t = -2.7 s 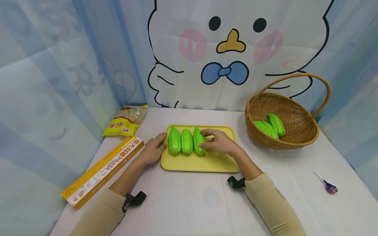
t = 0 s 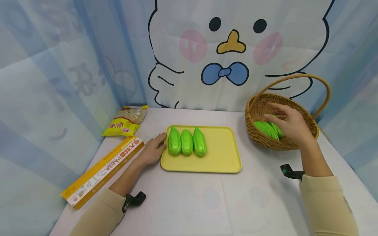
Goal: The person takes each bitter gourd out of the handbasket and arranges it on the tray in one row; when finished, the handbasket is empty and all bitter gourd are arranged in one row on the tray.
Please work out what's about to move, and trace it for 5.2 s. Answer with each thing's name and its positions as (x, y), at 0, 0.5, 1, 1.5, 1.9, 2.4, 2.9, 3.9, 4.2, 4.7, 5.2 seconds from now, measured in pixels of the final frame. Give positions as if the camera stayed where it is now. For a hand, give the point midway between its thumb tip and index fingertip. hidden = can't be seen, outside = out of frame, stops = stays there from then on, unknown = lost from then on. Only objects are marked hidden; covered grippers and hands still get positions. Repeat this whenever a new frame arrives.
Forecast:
green bitter gourd: (277, 128) (277, 128) (277, 128) (277, 128) (277, 128) (277, 126) (277, 126) (281, 113) (279, 116) (272, 121) (262, 126)
right hand: (266, 110) (269, 110) (272, 111) (273, 113) (274, 117) (273, 120) (273, 122) (278, 107) (277, 111) (271, 118) (260, 125)

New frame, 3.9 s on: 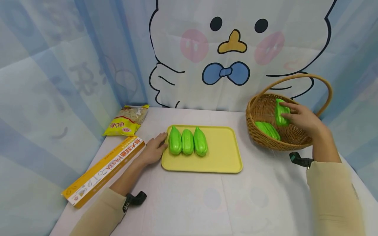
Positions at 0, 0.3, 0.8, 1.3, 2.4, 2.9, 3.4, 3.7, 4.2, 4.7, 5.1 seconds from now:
green bitter gourd: (282, 113) (279, 116) (273, 121) (263, 126) (226, 134) (221, 136) (218, 141) (216, 143) (213, 143) stops
right hand: (279, 107) (278, 111) (272, 118) (261, 125) (224, 132) (218, 134) (215, 136) (213, 138) stops

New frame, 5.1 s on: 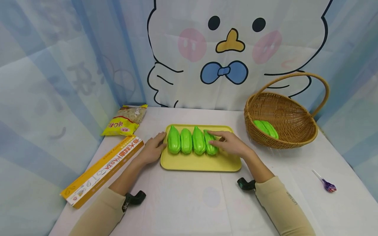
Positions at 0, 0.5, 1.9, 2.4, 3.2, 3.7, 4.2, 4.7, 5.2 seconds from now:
right hand: (209, 136) (215, 128) (259, 107) (266, 106) (268, 114) (266, 119) (267, 123) (267, 125) (266, 126)

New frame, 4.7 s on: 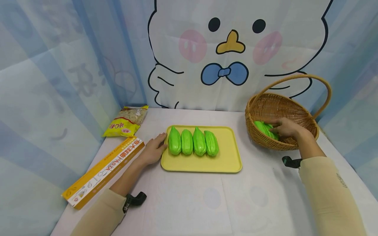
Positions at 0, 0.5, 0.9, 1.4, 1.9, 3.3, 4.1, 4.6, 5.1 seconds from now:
green bitter gourd: (270, 130) (270, 132) (270, 128) (274, 115) (275, 114) (243, 129) (230, 136) (225, 143) (223, 145)
right hand: (267, 126) (267, 127) (268, 122) (274, 109) (276, 108) (243, 124) (228, 130) (224, 136) (221, 138)

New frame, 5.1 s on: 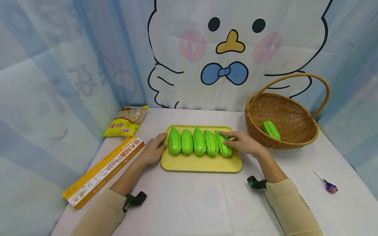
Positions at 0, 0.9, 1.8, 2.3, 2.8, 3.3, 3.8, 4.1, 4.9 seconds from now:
right hand: (221, 137) (220, 137) (228, 128) (249, 115) (262, 112) (266, 110) (268, 113) (268, 114) (267, 124)

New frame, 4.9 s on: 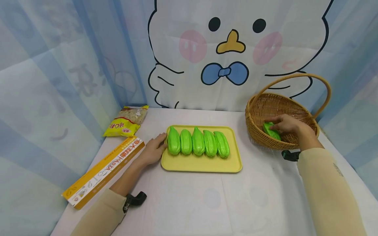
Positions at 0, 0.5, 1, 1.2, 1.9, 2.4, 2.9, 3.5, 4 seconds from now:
green bitter gourd: (272, 131) (272, 132) (275, 124) (276, 121) (274, 119) (261, 124) (250, 130) (237, 138) hidden
right hand: (267, 124) (266, 125) (271, 115) (273, 110) (272, 110) (260, 117) (248, 123) (233, 130) unknown

